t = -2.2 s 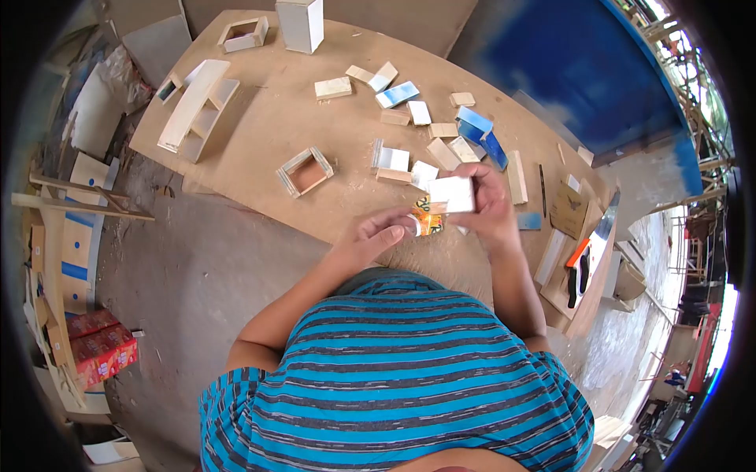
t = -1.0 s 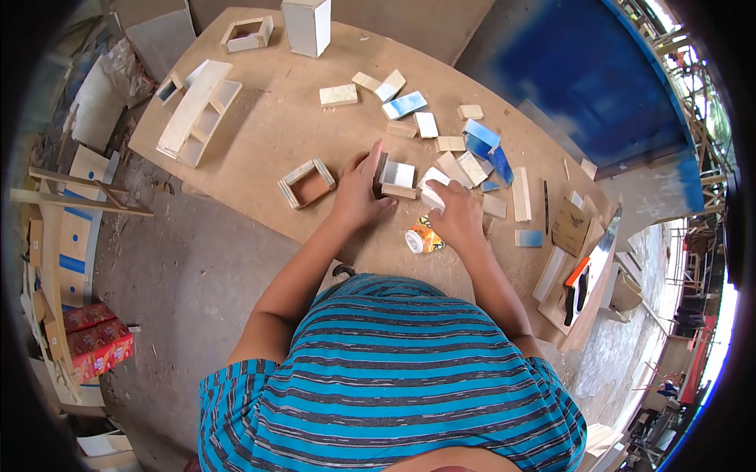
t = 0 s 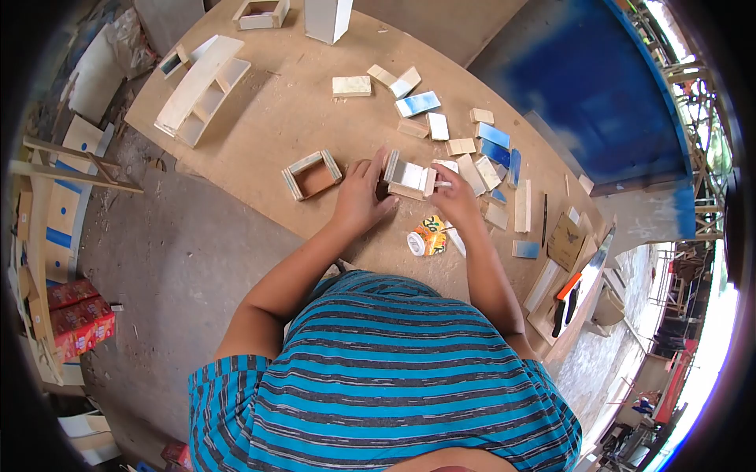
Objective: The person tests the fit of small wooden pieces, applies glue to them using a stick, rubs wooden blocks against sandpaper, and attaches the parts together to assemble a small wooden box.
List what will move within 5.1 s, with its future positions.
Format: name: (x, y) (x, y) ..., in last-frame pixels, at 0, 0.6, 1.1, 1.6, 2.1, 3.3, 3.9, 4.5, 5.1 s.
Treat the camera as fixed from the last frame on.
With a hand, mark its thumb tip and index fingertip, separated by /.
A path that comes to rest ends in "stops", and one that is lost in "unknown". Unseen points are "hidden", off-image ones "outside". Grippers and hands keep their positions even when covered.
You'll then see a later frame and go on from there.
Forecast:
left hand: (392, 201)/(381, 147) (390, 199)/(384, 161) (391, 199)/(383, 155) (388, 227)/(383, 179) (387, 231)/(388, 195) (387, 235)/(391, 202) stops
right hand: (430, 197)/(432, 168) (430, 199)/(434, 165) (433, 196)/(438, 162) (436, 190)/(435, 161) (433, 179)/(433, 156) (430, 170)/(429, 164) (429, 172)/(421, 154) (430, 175)/(425, 157) (432, 174)/(428, 156)

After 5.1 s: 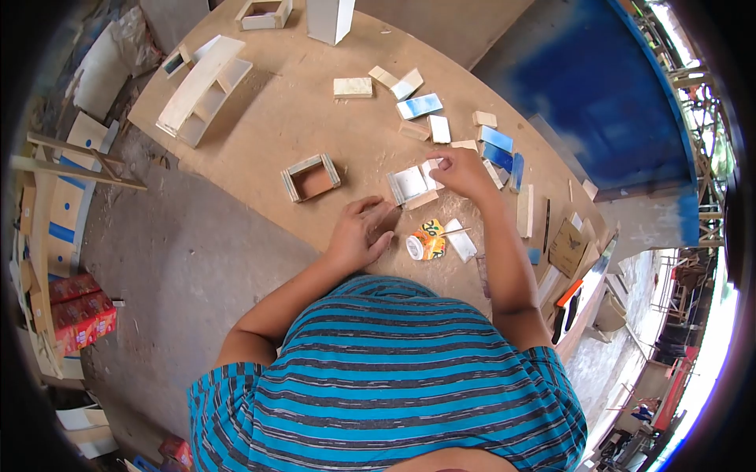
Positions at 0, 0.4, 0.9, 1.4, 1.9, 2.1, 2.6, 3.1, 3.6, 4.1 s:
partly assembled white-lined wooden box: (410, 186) (408, 183) (407, 185) (410, 182) (408, 180) (409, 179) (411, 180) (409, 182) (429, 202) (421, 218)
small white-faced wooden side panel: (432, 172) (433, 179) (424, 204) (427, 204) (435, 206) (431, 204) (428, 200) (423, 202) (425, 229) (416, 250)
left hand: (387, 236)/(389, 204) (388, 230)/(376, 181) (400, 226)/(384, 169) (400, 215)/(389, 158) (400, 209)/(393, 154) (401, 208)/(395, 151) (398, 209)/(395, 152) (407, 213)/(392, 146) (419, 247)/(403, 151) (416, 262)/(403, 153)
right hand: (433, 176)/(429, 158) (427, 180)/(429, 171) (424, 193)/(429, 190) (429, 198)/(433, 196) (436, 219)/(433, 192) (437, 214)/(435, 193) (432, 208)/(435, 190) (428, 215)/(431, 181) (442, 266)/(462, 169) (466, 224)/(465, 168)

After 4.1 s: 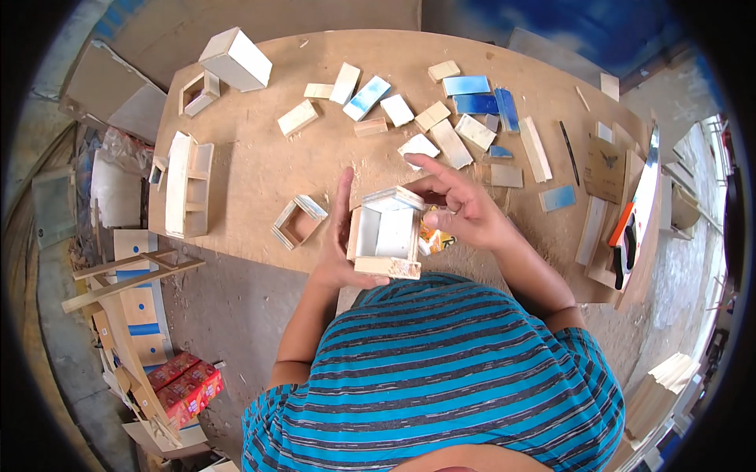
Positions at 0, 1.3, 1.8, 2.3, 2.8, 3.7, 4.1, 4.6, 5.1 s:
partly assembled white-lined wooden box: (386, 230) (382, 191) (379, 190) stops
small white-faced wooden side panel: (387, 268) (399, 210) (403, 212) (425, 194) stops
left hand: (394, 279)/(346, 171) (372, 227)/(346, 169) (369, 221)/(348, 170) (378, 222)/(346, 167) (383, 221)/(348, 168) (374, 213)/(342, 171) stops
right hand: (423, 227)/(409, 157) (415, 214)/(404, 186) (421, 210)/(411, 200) (440, 195)/(431, 180) (416, 173)/(394, 156) (392, 168)/(381, 161) (398, 167)/(386, 157) (397, 169)/(387, 162) (399, 171)/(383, 163)

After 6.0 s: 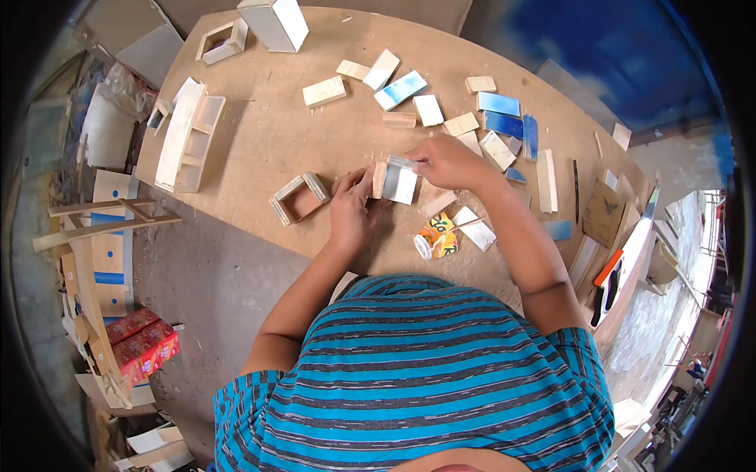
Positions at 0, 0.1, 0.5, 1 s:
right hand: (421, 169)/(408, 158) (420, 169)/(407, 157) (415, 199)/(396, 141) (413, 202)/(394, 145)

